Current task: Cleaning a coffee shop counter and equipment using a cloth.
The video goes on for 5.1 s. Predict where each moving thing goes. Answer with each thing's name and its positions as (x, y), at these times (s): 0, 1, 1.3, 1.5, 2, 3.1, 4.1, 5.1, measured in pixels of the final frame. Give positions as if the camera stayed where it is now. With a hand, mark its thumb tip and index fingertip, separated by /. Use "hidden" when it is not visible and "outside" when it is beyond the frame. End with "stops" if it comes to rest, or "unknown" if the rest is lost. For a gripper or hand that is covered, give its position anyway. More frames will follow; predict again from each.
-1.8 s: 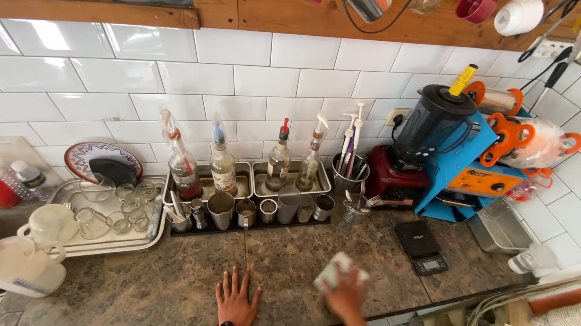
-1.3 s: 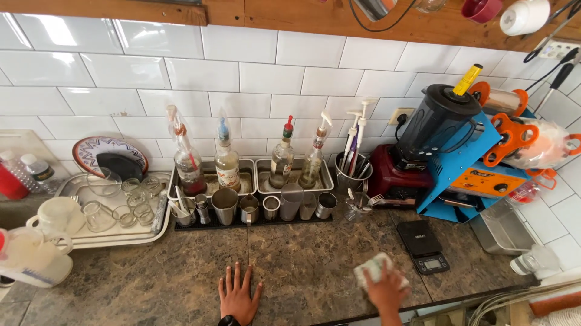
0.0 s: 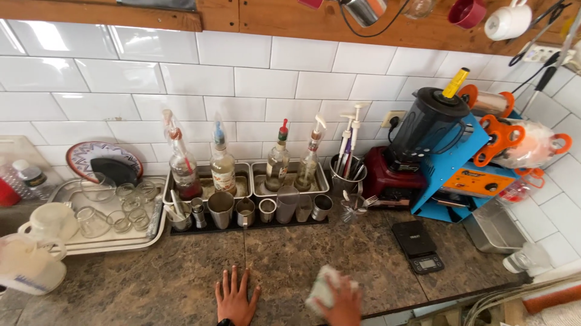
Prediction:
white and green checked cloth: (330, 290) (384, 275) (325, 273) (309, 293) (316, 269) (278, 283) hidden (222, 302)
right hand: (319, 294)/(328, 273) (366, 268)/(388, 261) (311, 279)/(320, 262) (291, 309)/(303, 278) (297, 275)/(317, 260) (298, 269)/(290, 265) (351, 272)/(366, 262) (352, 277)/(367, 267)

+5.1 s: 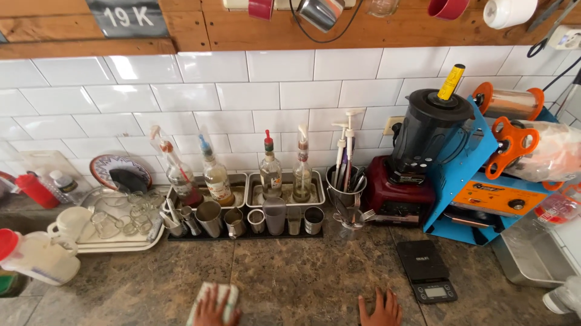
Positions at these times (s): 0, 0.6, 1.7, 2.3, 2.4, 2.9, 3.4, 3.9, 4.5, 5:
white and green checked cloth: (213, 304) (245, 269) (303, 262) (283, 270) (281, 267) (337, 277) (316, 286) (343, 279) (354, 260) (381, 310)
left hand: (239, 309)/(232, 286) (274, 272)/(259, 250) (323, 280)/(321, 257) (303, 280)/(300, 260) (301, 275)/(298, 256) (354, 297)/(356, 276) (335, 304)/(337, 284) (360, 286)/(362, 272) (350, 320)/(368, 312) (353, 301)/(352, 295)
right hand: (358, 299)/(377, 290) (358, 298)/(378, 291) (359, 297)/(378, 289) (360, 299)/(378, 291) (361, 302)/(380, 297) (365, 301)/(379, 290) (366, 295)/(379, 288) (354, 299)/(374, 283) outside/(347, 324) outside/(378, 321)

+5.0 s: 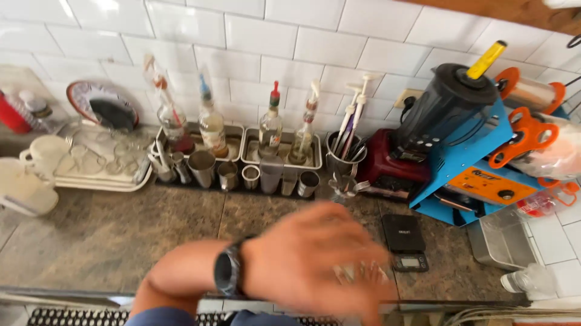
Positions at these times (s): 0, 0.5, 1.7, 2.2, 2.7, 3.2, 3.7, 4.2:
white and green checked cloth: (360, 272) (356, 246) (363, 268) (333, 276) (347, 262) (351, 271) (353, 267) (354, 267)
left hand: (380, 282)/(385, 277) (249, 255)/(243, 233) (244, 257)/(236, 234) stops
right hand: (339, 301)/(356, 281) (335, 245)/(353, 231) (341, 269)/(355, 252) (313, 280)/(327, 261) (328, 261)/(346, 247) (330, 269)/(348, 255) (331, 263)/(351, 251) (332, 262)/(351, 250)

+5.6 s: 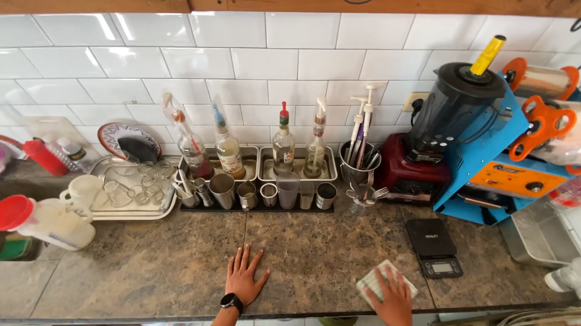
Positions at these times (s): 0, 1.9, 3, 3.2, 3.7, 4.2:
white and green checked cloth: (387, 285) (205, 277) (242, 272) (224, 289) (230, 268) (198, 260)
left hand: (270, 271)/(261, 249) (229, 281)/(221, 261) (260, 287)/(258, 263) (243, 305)/(242, 282) (251, 280)/(246, 256) (222, 266)/(217, 244)
right hand: (364, 288)/(375, 267) (316, 277)/(336, 266) stops

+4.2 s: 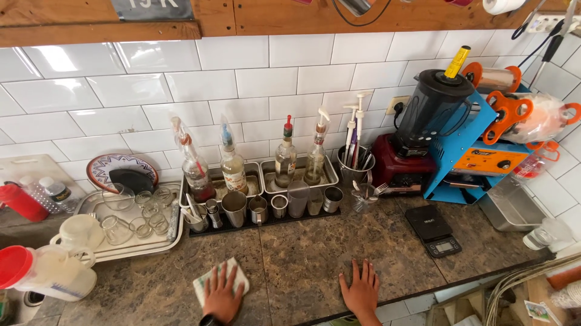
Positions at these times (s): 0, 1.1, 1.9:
white and green checked cloth: (221, 283) (268, 272) (255, 272)
left hand: (246, 284)/(236, 263) (288, 280)/(283, 260) (274, 279)/(270, 258)

